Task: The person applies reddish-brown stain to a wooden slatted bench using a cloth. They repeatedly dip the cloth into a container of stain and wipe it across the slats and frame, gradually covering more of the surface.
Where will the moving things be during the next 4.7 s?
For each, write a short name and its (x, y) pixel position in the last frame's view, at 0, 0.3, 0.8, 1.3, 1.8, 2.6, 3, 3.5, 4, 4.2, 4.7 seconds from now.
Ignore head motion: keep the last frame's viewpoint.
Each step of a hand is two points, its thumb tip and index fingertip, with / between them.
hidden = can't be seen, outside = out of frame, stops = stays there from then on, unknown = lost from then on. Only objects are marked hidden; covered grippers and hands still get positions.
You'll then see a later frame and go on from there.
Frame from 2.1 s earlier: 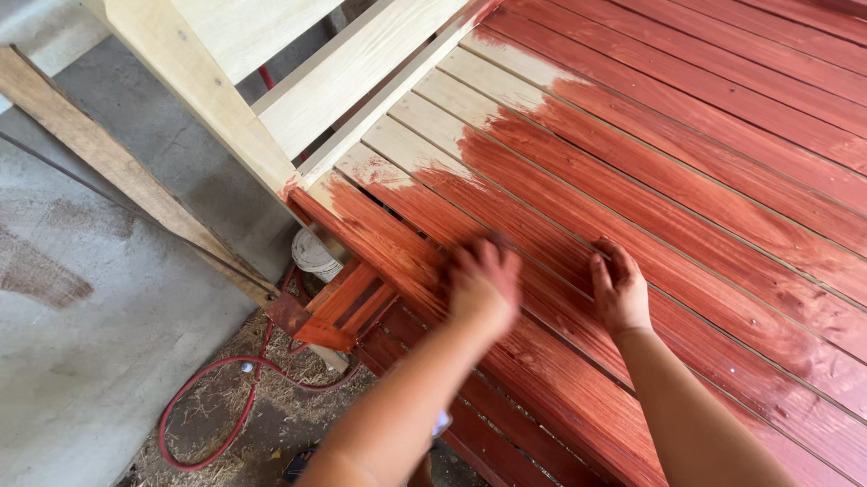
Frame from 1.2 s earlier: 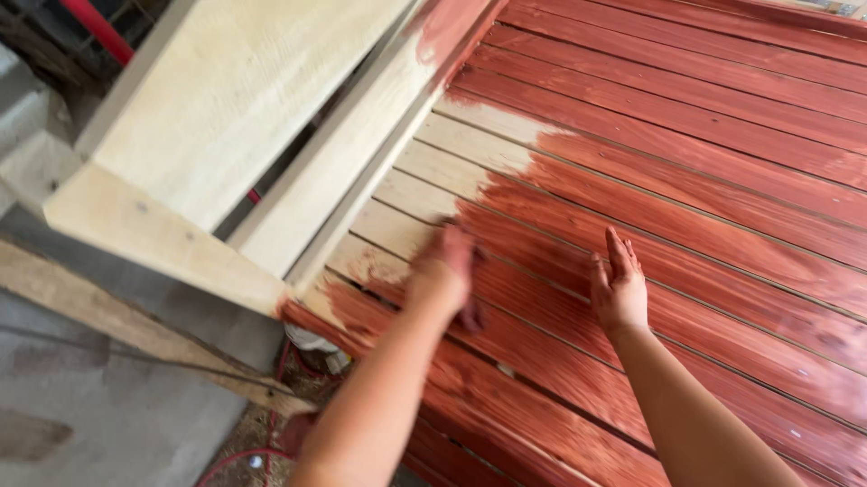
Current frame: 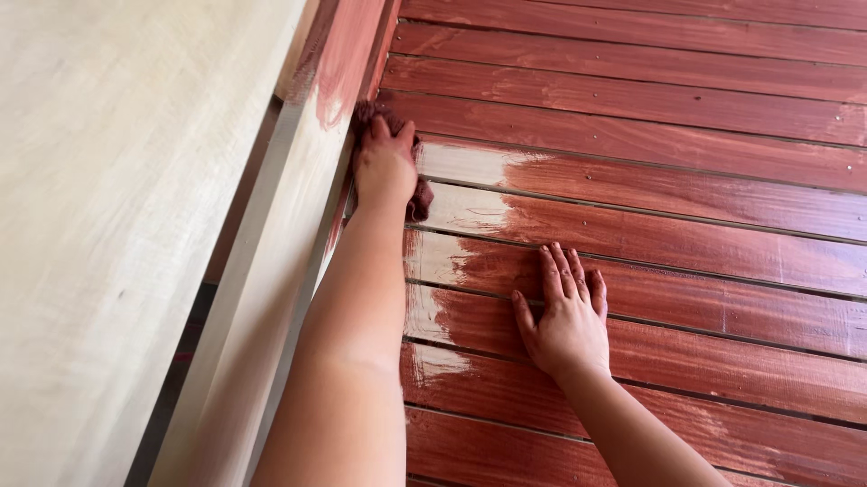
dark red stain-soaked cloth: (393, 152) (368, 203) (355, 327) (354, 231) (358, 154) (319, 358) (428, 374) (545, 269) (556, 259) (560, 256) (452, 185)
left hand: (403, 139)/(400, 110) (373, 222)/(377, 187) (377, 372)/(342, 312) (370, 231)/(366, 200) (386, 145)/(384, 126) (330, 393)/(320, 385) (419, 394)/(437, 373) (481, 258)/(470, 231) (417, 261)/(394, 230) (423, 266)/(402, 224) (428, 275)/(404, 236)
right hand: (517, 293)/(550, 245) (512, 286)/(543, 241) (499, 279)/(531, 236) (501, 286)/(537, 242) (505, 290)/(543, 246) (514, 268)/(541, 228) (433, 374)/(407, 325) (587, 226)/(568, 232) (556, 268)/(550, 226) (530, 252)/(548, 193) (404, 198)/(395, 145)

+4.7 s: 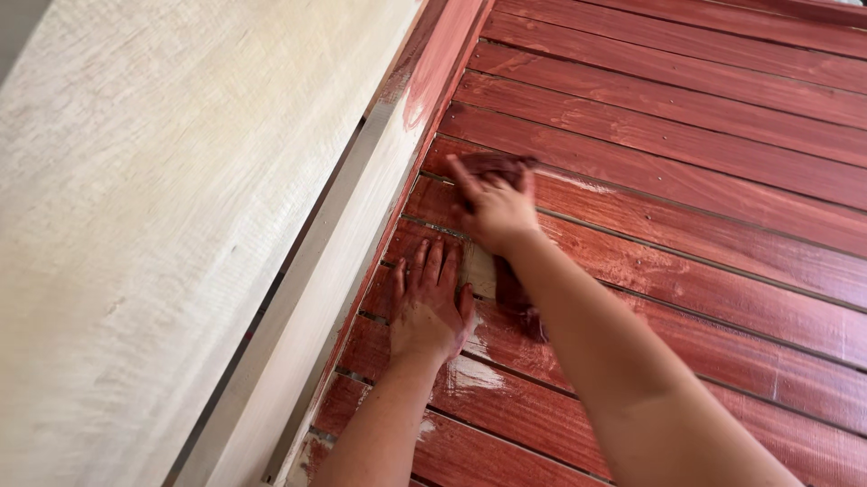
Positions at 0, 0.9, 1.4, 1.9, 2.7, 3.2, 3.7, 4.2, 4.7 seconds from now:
dark red stain-soaked cloth: (504, 203) (509, 195) (586, 243) (484, 224) (448, 202) (442, 280) (480, 317) (368, 336) (406, 233)
left hand: (467, 287)/(449, 245) (471, 285)/(453, 245) (464, 281)/(449, 237) (473, 290)/(450, 242) (454, 304)/(453, 291) (379, 349)/(385, 335) (489, 345)/(519, 282) (401, 381)/(376, 335) (436, 246)/(422, 214)
right hand: (455, 209)/(456, 156) (474, 198)/(486, 142) (577, 257)/(596, 202) (462, 242)/(470, 184) (441, 229)/(427, 175) (393, 343)/(380, 297) (518, 358)/(510, 322) (552, 276)/(567, 252) (523, 286)/(559, 249)

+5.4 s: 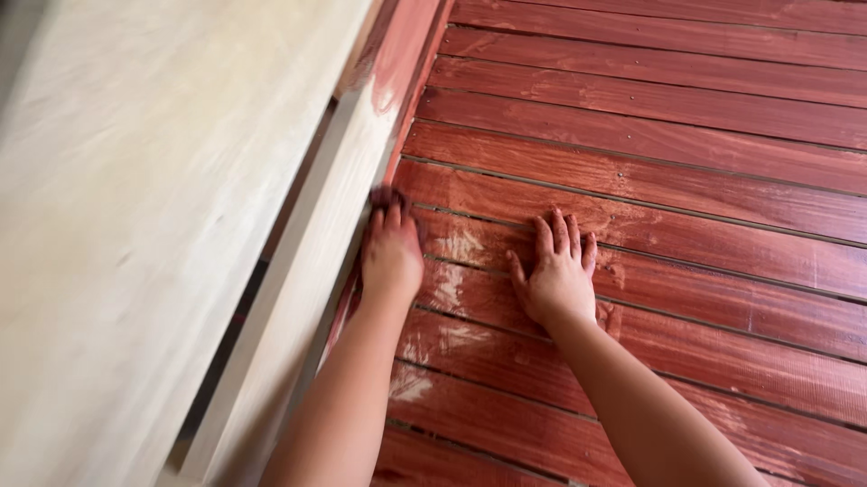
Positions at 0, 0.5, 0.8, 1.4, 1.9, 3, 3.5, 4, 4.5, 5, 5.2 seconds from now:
dark red stain-soaked cloth: (393, 216) (397, 340) (446, 251) (427, 254) (462, 262) (376, 315) (541, 399) (501, 344) (467, 382) (412, 358) (414, 365)
left hand: (407, 235)/(404, 219) (435, 365)/(414, 331) (471, 280)/(473, 248) (458, 292)/(449, 260) (483, 304)/(490, 252) (389, 360)/(380, 353) (573, 437)/(562, 401) (447, 351)/(446, 323) (423, 390)/(414, 378) (343, 465)/(346, 449) (335, 459)/(330, 452)
right hand: (510, 254)/(543, 216) (525, 269)/(546, 227) (524, 272)/(547, 231) (516, 277)/(539, 236) (519, 279)/(543, 234) (542, 289)/(550, 252) (515, 333)/(497, 319) (564, 341)/(561, 328) (497, 397)/(476, 374) (367, 409)/(341, 387) (357, 415)/(340, 396)

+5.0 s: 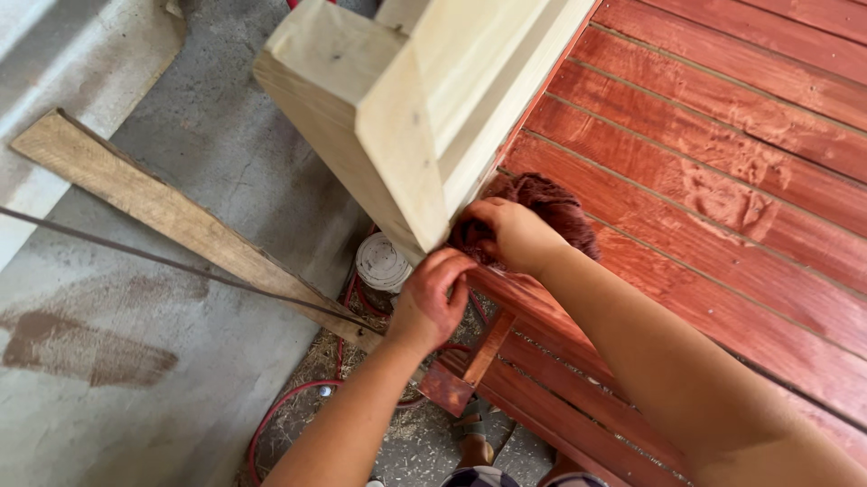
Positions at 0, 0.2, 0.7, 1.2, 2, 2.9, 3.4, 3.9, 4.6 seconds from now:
dark red stain-soaked cloth: (539, 216) (547, 217) (552, 224) (537, 222) (537, 227) (529, 254) (515, 215) stops
left hand: (466, 278)/(473, 266) (457, 275)/(453, 269) (429, 264)/(414, 258) (403, 277)/(403, 261) (400, 277)/(399, 258) (398, 280)/(398, 263) (411, 271)/(399, 260) (413, 269)/(397, 261) (389, 274)/(391, 259)
right hand: (484, 251)/(466, 226) (478, 250)/(470, 228) (525, 277)/(507, 261) (461, 255)/(452, 239) (456, 257)/(447, 238) (515, 253)/(496, 248) (480, 267)/(465, 256) (468, 270)/(450, 255) (511, 286)/(482, 273)

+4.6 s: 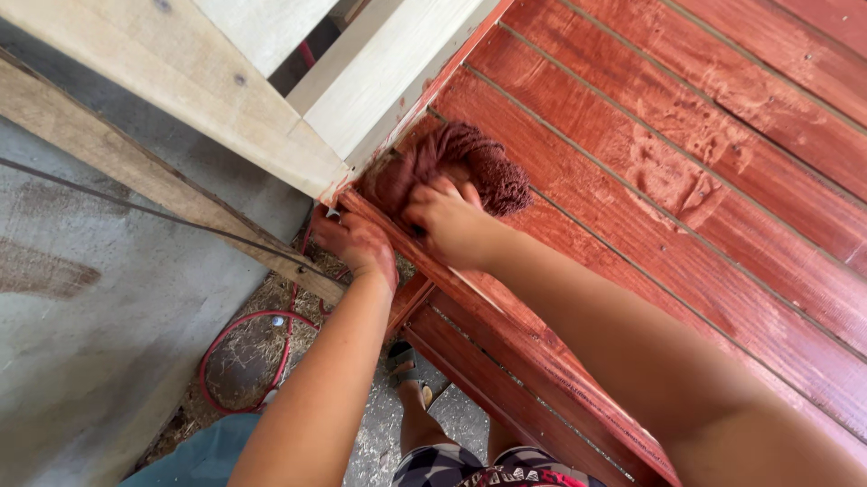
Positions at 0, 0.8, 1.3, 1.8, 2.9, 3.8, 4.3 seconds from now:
dark red stain-soaked cloth: (458, 165) (485, 206) (461, 186) (451, 183) (565, 179) (548, 183) (539, 187)
left hand: (319, 214)/(326, 198) (492, 291)/(487, 273) (470, 251)/(452, 229) (447, 206)/(448, 179) (460, 178)/(469, 151) (404, 218)/(393, 211) (398, 228)/(399, 200)
right hand: (439, 243)/(412, 225) (552, 304)/(520, 316) (583, 183)/(577, 163) (521, 224)/(493, 165) (480, 202)/(491, 171) (414, 177)/(420, 156) (419, 210)/(423, 167)

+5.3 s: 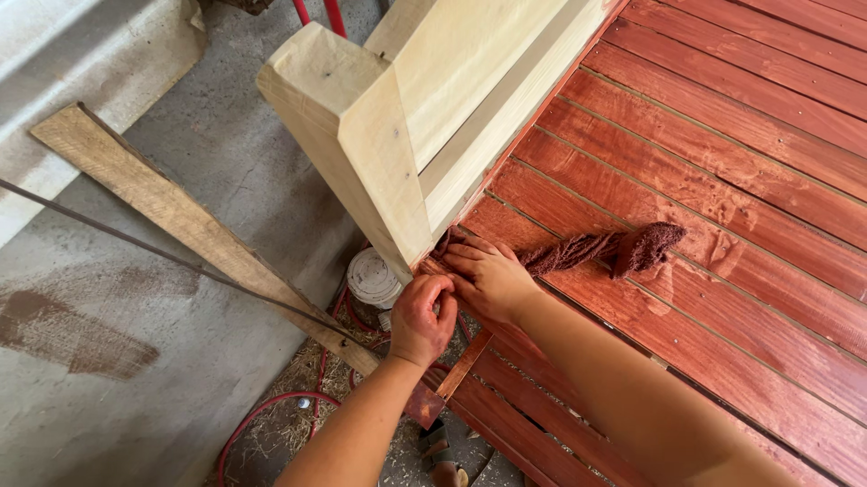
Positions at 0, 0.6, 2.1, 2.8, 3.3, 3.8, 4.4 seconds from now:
dark red stain-soaked cloth: (583, 250) (613, 247) (590, 244) (463, 223) (488, 173) (557, 90) (487, 184)
left hand: (448, 291)/(449, 285) (440, 288)/(444, 283) (663, 312)/(648, 234) (483, 234)/(458, 196) (503, 165)/(493, 135) (581, 90)/(592, 64) (516, 188)/(514, 176)
right hand: (450, 278)/(447, 253) (553, 169)/(547, 168) (659, 232)/(667, 220) (635, 193)/(661, 177) (628, 195)/(661, 176) (624, 206)/(663, 183) (621, 195)/(661, 174)

